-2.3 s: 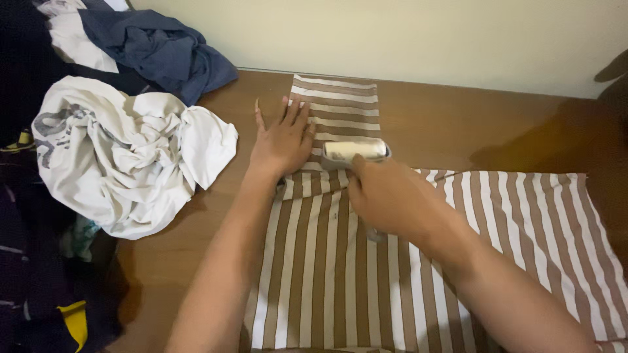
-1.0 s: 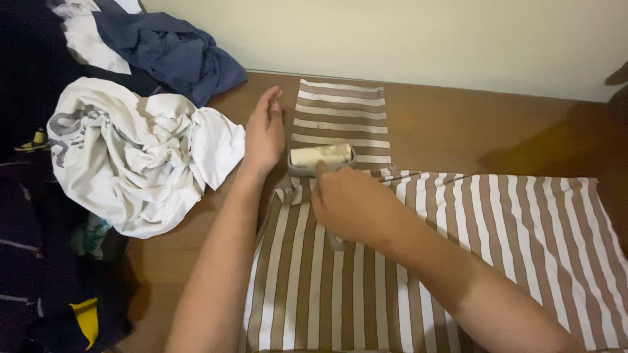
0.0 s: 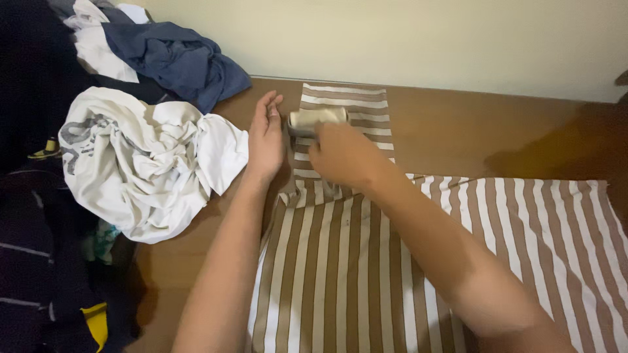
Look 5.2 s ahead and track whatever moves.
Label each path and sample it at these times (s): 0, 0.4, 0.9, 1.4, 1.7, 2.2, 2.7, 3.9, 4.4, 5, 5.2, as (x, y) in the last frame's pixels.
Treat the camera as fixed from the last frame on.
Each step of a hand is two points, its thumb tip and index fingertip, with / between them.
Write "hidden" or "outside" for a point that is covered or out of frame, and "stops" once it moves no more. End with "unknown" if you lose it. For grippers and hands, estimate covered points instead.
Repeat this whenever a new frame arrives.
grey lint roller: (319, 126) (321, 116) (330, 105) (327, 95) (328, 92) (326, 98) (326, 118) (324, 143) (323, 164) (385, 127) (448, 119)
left hand: (272, 110)/(273, 92) (273, 114)/(271, 93) (312, 136)/(279, 90) (311, 138)/(285, 95) (307, 141)/(291, 98) (311, 139)/(290, 93) (284, 120)/(287, 99) (276, 99)/(287, 99) (278, 100)/(290, 101) (299, 116)/(300, 104) (321, 133)/(313, 115)
right hand: (318, 144)/(322, 145) (315, 131)/(320, 127) (325, 126)/(330, 125) (324, 110)/(329, 106) (326, 103)/(329, 107) (321, 116)/(324, 112) (330, 135)/(333, 137) (318, 165)/(327, 160) (318, 190)/(327, 185) (402, 161)/(395, 132) (480, 147)/(470, 101)

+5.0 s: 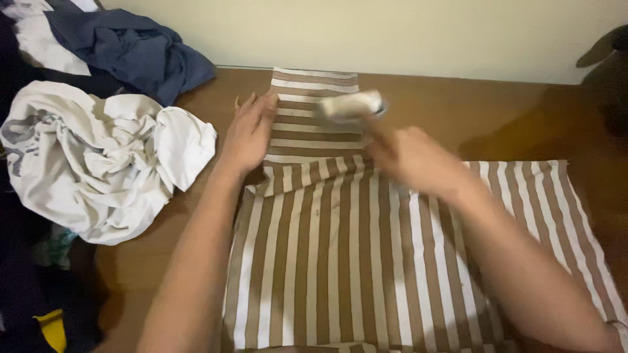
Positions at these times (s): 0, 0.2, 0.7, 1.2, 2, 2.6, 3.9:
grey lint roller: (355, 114) (418, 105) (452, 98) (468, 99) (468, 99) (468, 99) (479, 80)
brown and white striped shirt: (392, 258) (392, 258) (392, 258) (398, 251) (394, 268) (404, 264) (407, 215)
left hand: (270, 107)/(272, 94) (293, 124)/(286, 105) (293, 117)/(279, 100) (295, 102)/(287, 85) (262, 122)/(292, 135) (314, 171)/(294, 162) (360, 113)/(354, 86)
right hand: (373, 147)/(366, 119) (449, 131)/(438, 86) (456, 108)/(461, 81) (349, 80)/(355, 80) (435, 200)/(404, 184) (478, 174)/(485, 159) (489, 99)/(505, 81)

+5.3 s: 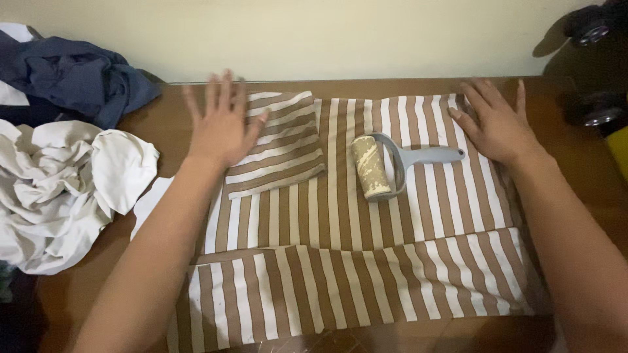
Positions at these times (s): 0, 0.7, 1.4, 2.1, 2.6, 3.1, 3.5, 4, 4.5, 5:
grey lint roller: (396, 162) (396, 162) (396, 162) (396, 162) (396, 162) (358, 168) (302, 175) (301, 186) (298, 162) (297, 135)
left hand: (267, 118)/(245, 82) (235, 186)/(244, 169) (241, 130)/(245, 114) (295, 135)/(286, 100) (315, 176)/(288, 111) (278, 146)/(261, 116) (269, 142)/(262, 116) stops
right hand: (453, 113)/(461, 88) (318, 174)/(318, 160) (297, 141)/(294, 115) (300, 184)/(300, 115) (424, 174)/(422, 142) (379, 195)/(384, 159) (312, 200)/(320, 180) (308, 222)/(318, 193) (301, 189)/(315, 192) (300, 167)/(313, 153)

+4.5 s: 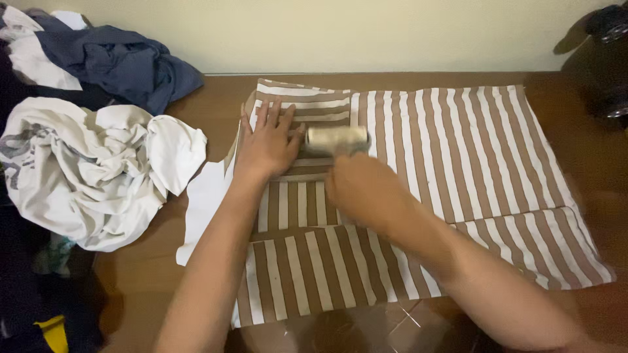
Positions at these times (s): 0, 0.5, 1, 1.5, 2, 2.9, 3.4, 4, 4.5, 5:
grey lint roller: (338, 145) (336, 120) (336, 112) (334, 89) (336, 101) (340, 142) (342, 165) (329, 164) (311, 166) (306, 154)
left hand: (301, 131)/(291, 104) (299, 130)/(289, 104) (305, 135)/(287, 104) (309, 135)/(286, 104) (304, 133)/(287, 103) (300, 130)/(287, 104) (300, 129)/(286, 104) (266, 121)/(273, 99) (268, 121)/(279, 109) (264, 119)/(268, 106)
right hand: (335, 174)/(345, 177) (333, 152)/(343, 139) (335, 138)/(346, 137) (329, 114)/(338, 106) (335, 123)/(341, 121) (340, 172)/(350, 162) (341, 196)/(349, 180) (334, 197)/(341, 172) (310, 205)/(320, 177) (303, 184)/(316, 164)

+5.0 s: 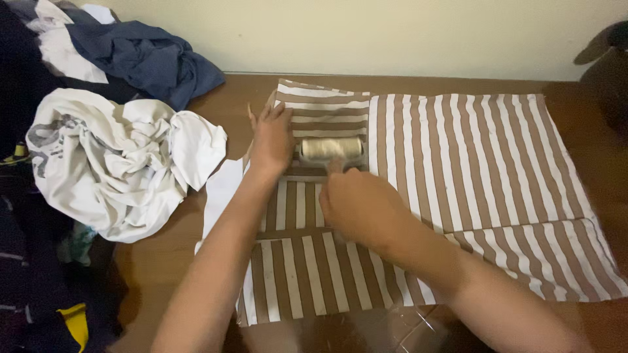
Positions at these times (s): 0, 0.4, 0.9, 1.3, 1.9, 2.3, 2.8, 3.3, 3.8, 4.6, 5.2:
grey lint roller: (333, 157) (330, 148) (332, 118) (332, 98) (334, 92) (333, 117) (333, 140) (329, 163) (330, 175) (300, 170) (296, 147)
left hand: (288, 121)/(292, 108) (281, 129)/(281, 107) (283, 130)/(283, 109) (282, 128)/(282, 108) (285, 129)/(284, 108) (284, 128)/(283, 108) (282, 125)/(282, 107) (280, 126)/(280, 106) (282, 125)/(278, 108) (265, 109)/(265, 98) (264, 107)/(264, 96)
right hand: (329, 186)/(341, 167) (324, 174)/(337, 178) (325, 141)/(337, 134) (325, 122)/(335, 112) (327, 116)/(337, 114) (324, 142)/(337, 139) (329, 161)/(340, 163) (321, 199)/(336, 179) (326, 210)/(337, 194) (293, 209)/(308, 174) (286, 182)/(302, 162)

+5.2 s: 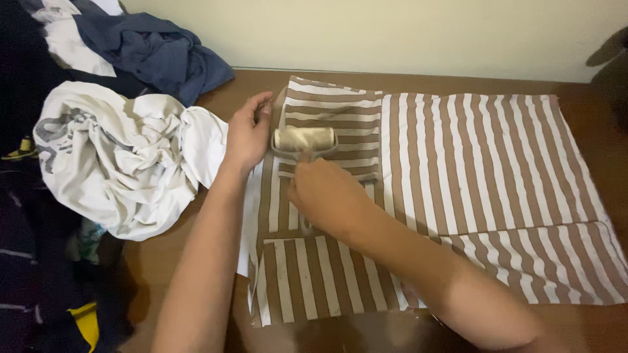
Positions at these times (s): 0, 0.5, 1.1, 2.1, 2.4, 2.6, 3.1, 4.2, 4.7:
grey lint roller: (304, 148) (305, 143) (306, 105) (308, 89) (307, 91) (306, 106) (305, 132) (308, 177) (346, 212)
left hand: (270, 106)/(271, 94) (266, 108)/(270, 94) (271, 114)/(267, 90) (292, 133)/(275, 87) (287, 135)/(270, 84) (267, 125)/(252, 81) (257, 102)/(255, 82) (273, 115)/(288, 112) (296, 120)/(294, 109)
right hand: (294, 184)/(310, 164) (296, 173)/(309, 178) (293, 136)/(304, 135) (299, 118)/(308, 111) (293, 121)/(309, 121) (297, 136)/(314, 141) (291, 166)/(311, 170) (298, 221)/(313, 217) (389, 230)/(372, 193)

